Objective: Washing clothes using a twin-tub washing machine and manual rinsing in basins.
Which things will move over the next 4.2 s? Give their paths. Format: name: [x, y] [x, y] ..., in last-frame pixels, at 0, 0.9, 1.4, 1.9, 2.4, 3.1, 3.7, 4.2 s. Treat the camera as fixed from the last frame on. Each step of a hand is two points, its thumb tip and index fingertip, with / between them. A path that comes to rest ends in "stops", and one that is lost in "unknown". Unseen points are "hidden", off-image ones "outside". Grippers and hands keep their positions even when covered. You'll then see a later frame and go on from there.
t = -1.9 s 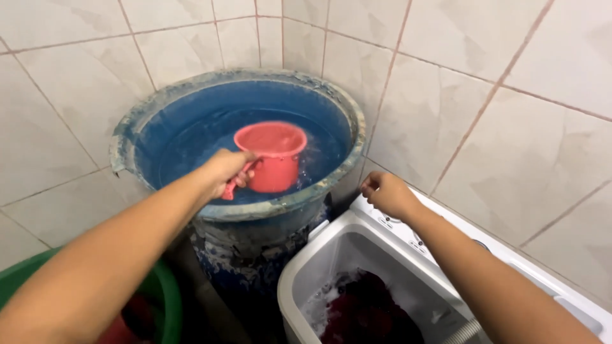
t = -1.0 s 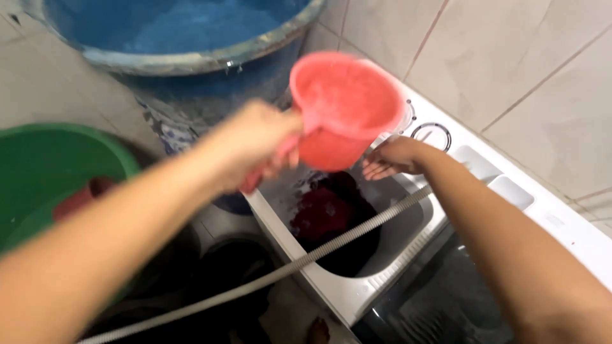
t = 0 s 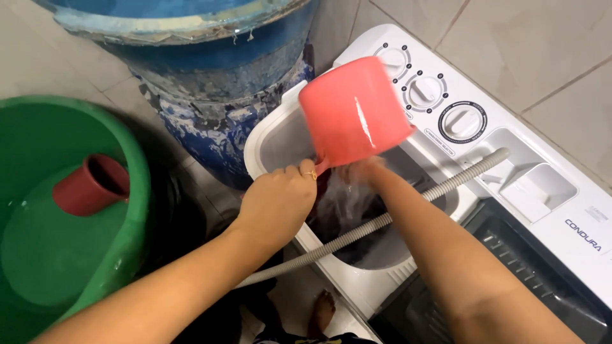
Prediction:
pink plastic water dipper: [354, 112] outside outside outside outside [314, 147] [335, 102] [388, 90]
left hand: [298, 189]/[300, 180] outside [229, 21]/[225, 35] outside outside [300, 180]/[285, 179] [300, 164]/[301, 156] [314, 151]/[317, 140]
right hand: [344, 179]/[340, 167] outside [350, 1]/outside [373, 46]/[368, 52] [396, 87]/[389, 98] [349, 176]/[346, 175] [342, 158]/[346, 159] [354, 133]/[357, 116]

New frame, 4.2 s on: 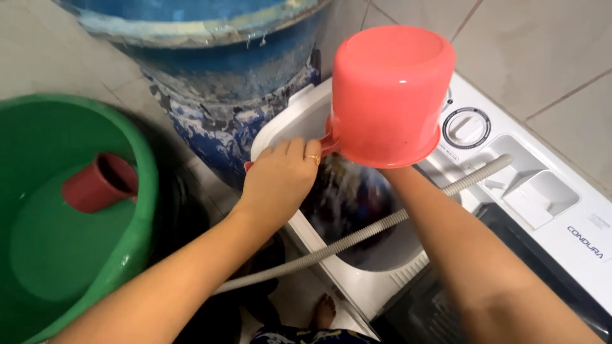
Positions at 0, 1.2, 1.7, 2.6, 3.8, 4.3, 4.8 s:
pink plastic water dipper: [390, 96] [37, 262] [23, 294] [23, 294] [23, 294] [23, 294] hidden
left hand: [304, 164]/[307, 152] [36, 275]/[53, 272] outside outside outside [159, 191]/[123, 174] [425, 173]/[433, 147]
right hand: [353, 138]/[358, 118] [149, 234]/[124, 234] [123, 278]/[100, 280] [115, 284]/[99, 288] [236, 253]/[226, 249] [370, 222]/[355, 209] [483, 191]/[479, 170]

